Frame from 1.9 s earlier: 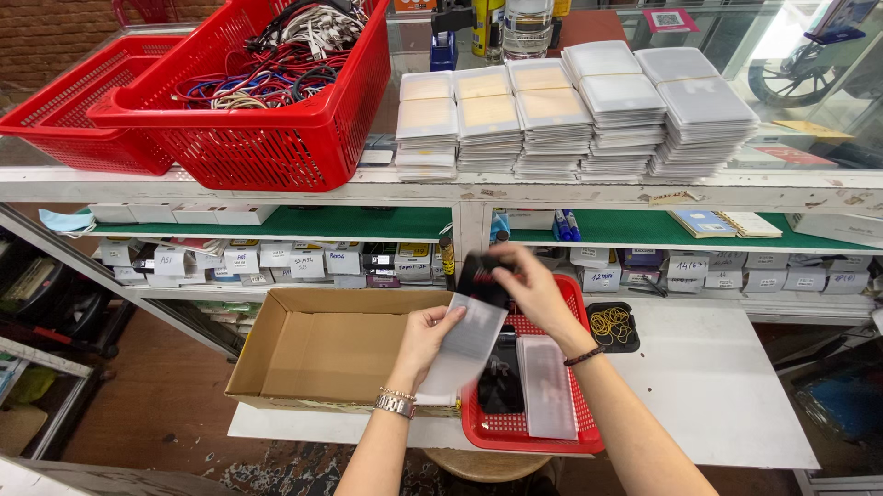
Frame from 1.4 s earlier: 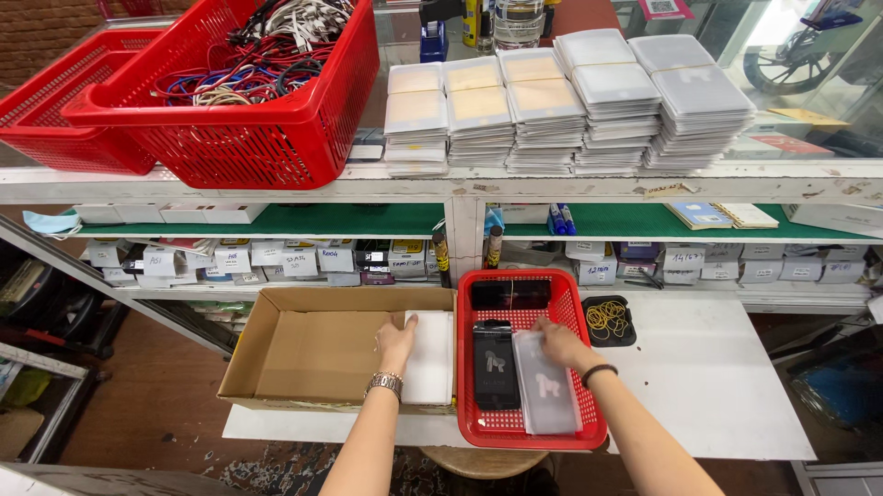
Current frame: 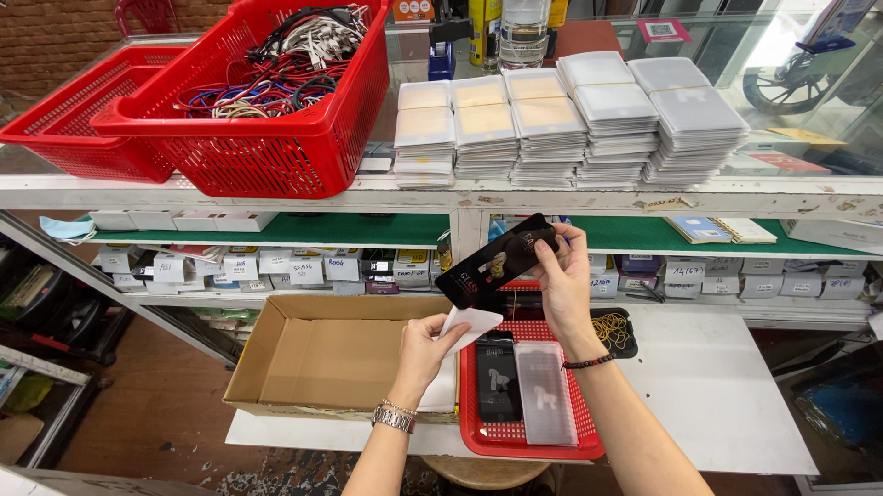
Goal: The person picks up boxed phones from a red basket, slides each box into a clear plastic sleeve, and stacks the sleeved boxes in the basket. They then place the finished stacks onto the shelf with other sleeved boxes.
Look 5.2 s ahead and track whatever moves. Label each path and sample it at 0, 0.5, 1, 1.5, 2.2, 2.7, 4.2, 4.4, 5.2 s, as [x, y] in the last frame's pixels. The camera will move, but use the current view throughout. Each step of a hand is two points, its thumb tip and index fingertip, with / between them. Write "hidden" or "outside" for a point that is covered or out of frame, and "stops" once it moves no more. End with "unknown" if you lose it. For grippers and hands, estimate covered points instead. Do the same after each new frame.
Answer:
black screen protector: [498, 262] [485, 301] hidden hidden hidden hidden hidden hidden hidden
translucent plastic sleeve: [455, 342] [467, 354] [546, 394] [545, 394] [545, 394] [545, 394] hidden hidden hidden
black screen protector: [498, 378] [498, 378] [498, 378] [495, 377] [508, 257] [507, 261] hidden hidden hidden
translucent plastic sleeve: hidden hidden [431, 368] [429, 361] [447, 336] [444, 335] [542, 388] stops
black screen protector: hidden hidden hidden hidden [497, 378] [497, 378] [497, 378] [496, 378] [496, 257]
translucent plastic sleeve: hidden hidden hidden hidden hidden hidden [432, 369] [434, 369] [439, 344]
left hand: [467, 327]/[463, 325] [465, 318]/[472, 327] [425, 318]/[401, 315] [423, 325]/[416, 341] [453, 325]/[453, 326] [453, 324]/[452, 325] [432, 336]/[406, 330] [433, 337]/[417, 337] [448, 321]/[446, 318]
right hand: [541, 242]/[549, 228] [505, 279]/[503, 261] [541, 349]/[530, 337] [485, 379]/[499, 327] [549, 238]/[560, 225] [549, 241]/[560, 229] [534, 353]/[521, 332] [490, 374]/[501, 326] [534, 243]/[546, 228]

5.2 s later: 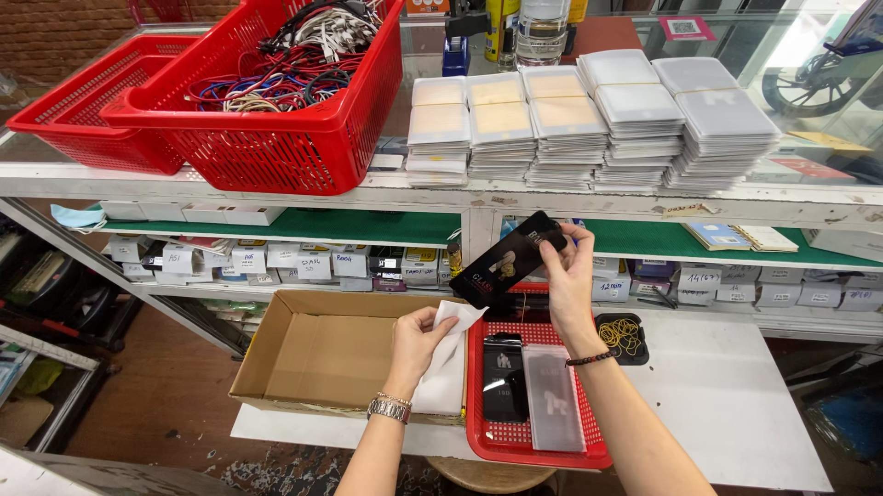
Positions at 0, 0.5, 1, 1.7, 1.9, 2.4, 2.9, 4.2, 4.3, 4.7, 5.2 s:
black screen protector: [508, 259] [497, 278] hidden hidden hidden hidden hidden hidden hidden hidden hidden
translucent plastic sleeve: [446, 344] [454, 348] [540, 361] [553, 400] [553, 400] [553, 400] [553, 400] hidden hidden hidden hidden
black screen protector: [504, 379] [504, 379] [504, 379] [502, 375] [505, 352] [511, 261] [471, 341] hidden hidden hidden hidden
translucent plastic sleeve: hidden hidden [441, 369] [431, 362] [427, 347] [451, 336] [465, 356] [553, 399] stops
black screen protector: hidden hidden hidden hidden hidden [504, 381] [504, 381] [504, 381] [502, 375] [515, 263] [511, 269]
translucent plastic sleeve: hidden hidden hidden hidden hidden hidden hidden [431, 350] [431, 346] [445, 345] [448, 339]
left hand: [455, 321]/[452, 318] [457, 317]/[462, 317] [448, 305]/[436, 302] [418, 320]/[415, 333] [421, 312]/[423, 316] [454, 317]/[458, 315] [464, 305]/[468, 307] [428, 319]/[430, 322] [432, 319]/[434, 318] [453, 323]/[453, 321] [457, 324]/[460, 321]
right hand: [545, 245]/[558, 230] [520, 263]/[529, 244] [541, 310]/[530, 304] [492, 369]/[505, 321] [501, 318]/[505, 296] [549, 250]/[562, 232] [484, 310]/[483, 293] [493, 370]/[502, 329] [494, 359]/[502, 323] [553, 245]/[565, 232] [543, 248]/[551, 232]

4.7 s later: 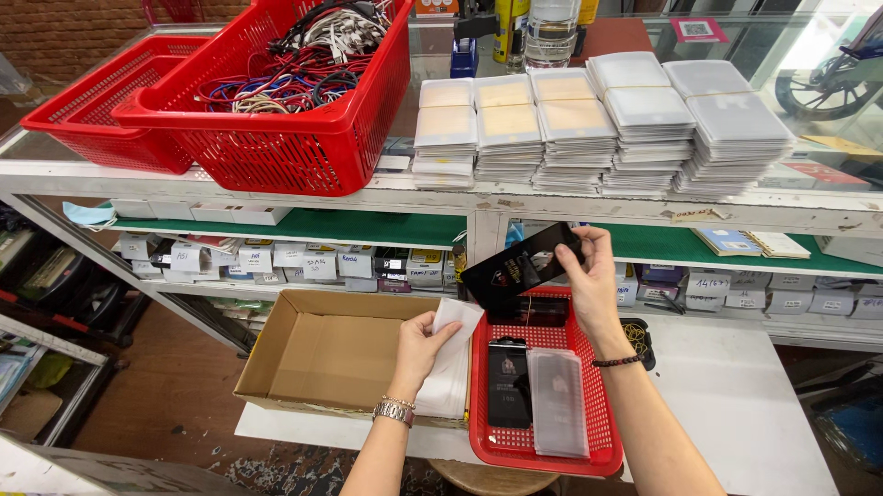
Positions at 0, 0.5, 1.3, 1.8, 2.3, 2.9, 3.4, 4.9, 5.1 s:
translucent plastic sleeve: [450, 347] [453, 341] [474, 337] [558, 400] [559, 402] [559, 402] [559, 402] hidden hidden
black screen protector: [508, 383] [508, 383] [508, 383] [508, 383] [510, 380] [557, 234] [552, 253] hidden hidden
translucent plastic sleeve: hidden hidden hidden [442, 366] [446, 360] [460, 319] [481, 325] [565, 411] [565, 411]
left hand: [459, 324]/[458, 323] [462, 326]/[465, 323] [477, 296]/[480, 303] [438, 328]/[409, 322] [434, 324]/[431, 329] [465, 297]/[462, 294] [486, 302]/[491, 299] [439, 325]/[433, 325] [438, 316]/[440, 319]
right hand: [561, 248]/[573, 235] [550, 251]/[559, 235] [492, 299]/[484, 283] [542, 357]/[533, 336] [498, 375]/[510, 327] [601, 221]/[605, 214] [593, 233]/[595, 221] [496, 386]/[505, 337] [498, 350]/[504, 324]

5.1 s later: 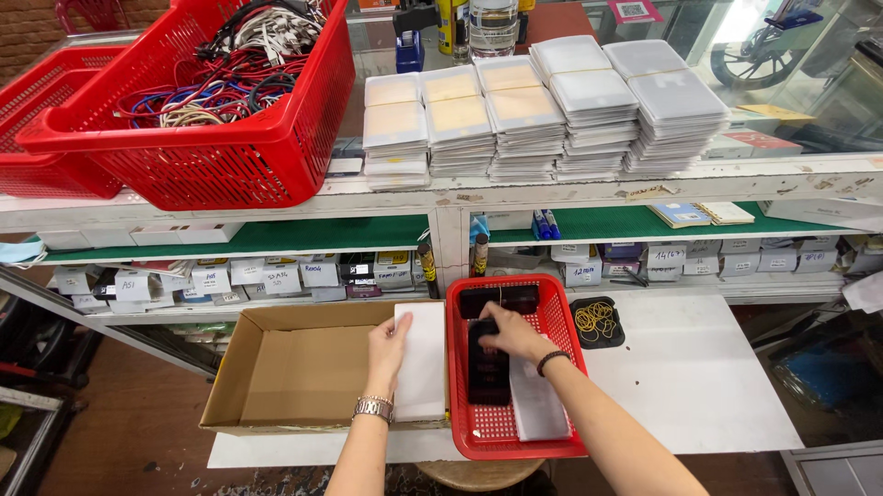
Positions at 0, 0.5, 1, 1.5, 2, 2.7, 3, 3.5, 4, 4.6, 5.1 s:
black screen protector: [488, 361] [509, 246] [513, 256] [521, 251] [517, 261] hidden hidden hidden hidden hidden hidden
translucent plastic sleeve: [419, 358] [435, 336] [445, 326] [462, 331] [466, 333] [515, 357] hidden hidden hidden hidden hidden
stack of sleeved screen protectors: hidden hidden hidden hidden hidden hidden [528, 385] [520, 373] [498, 339] [488, 337] [487, 337]
left hand: [411, 316]/[415, 318] [443, 311]/[443, 308] [449, 303]/[453, 301] [457, 297]/[468, 301] [463, 298]/[472, 303] [481, 305]/[480, 308] [522, 358]/[508, 373] [524, 354]/[491, 344] [501, 356]/[488, 317] [462, 329]/[489, 323] [465, 332]/[479, 327]
right hand: [475, 342]/[478, 315] [549, 226]/[554, 216] [552, 234]/[557, 223] [555, 224]/[559, 211] [549, 234]/[552, 224] [519, 334]/[506, 298] [532, 361]/[536, 342] [515, 362]/[535, 316] [509, 343]/[522, 309] [485, 326]/[507, 298] [505, 323]/[505, 313]

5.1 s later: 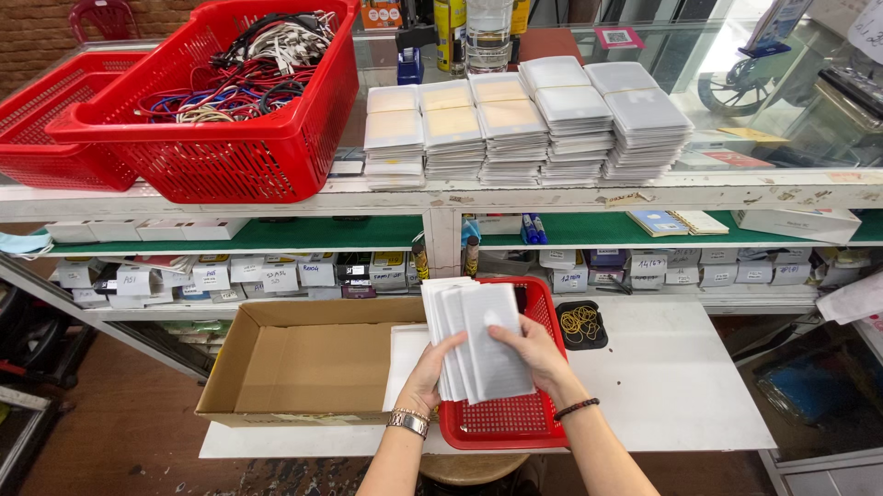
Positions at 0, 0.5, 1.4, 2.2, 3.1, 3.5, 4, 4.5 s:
stack of sleeved screen protectors: [477, 340] [482, 336] [477, 340] [477, 338] [480, 339] [484, 336] [486, 338] [497, 350]
left hand: [455, 335]/[470, 332] [446, 337]/[462, 333] [452, 329]/[459, 322] [451, 326]/[457, 320] [456, 324]/[461, 322] [455, 326]/[460, 323] [460, 325]/[464, 320] [468, 319]/[458, 314]
right hand: [495, 327]/[495, 318] [522, 321]/[516, 316] [506, 332]/[500, 326] [511, 329]/[501, 327] [510, 329]/[498, 325] [521, 325]/[506, 320] [520, 331]/[510, 320] [509, 337]/[509, 317]

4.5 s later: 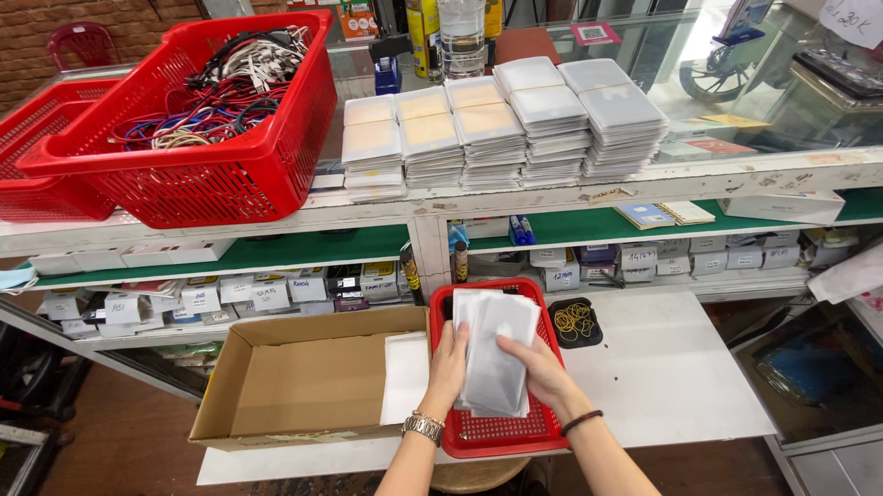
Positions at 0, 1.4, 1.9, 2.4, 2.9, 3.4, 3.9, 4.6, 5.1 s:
stack of sleeved screen protectors: [494, 353] [483, 357] [471, 352] [469, 361] [478, 339] [462, 342] [483, 378] [491, 351] [554, 294]
yellow rubber band: hidden hidden hidden [563, 325] [508, 333] [501, 323] [479, 347] [490, 344] [554, 289]
left hand: [463, 323]/[454, 318] [490, 366]/[479, 344] [460, 338]/[471, 341] [463, 344]/[479, 354] [468, 327]/[486, 325] [449, 331]/[469, 325] [503, 367]/[493, 353] [474, 325]/[474, 324] [548, 285]/[538, 271]
right hand: [504, 339]/[504, 318] [514, 340]/[500, 334] [560, 317]/[561, 308] [556, 313]/[560, 317] [503, 315]/[496, 325] [532, 308]/[527, 315] [465, 329]/[455, 324] [505, 336]/[494, 342] [568, 308]/[558, 299]

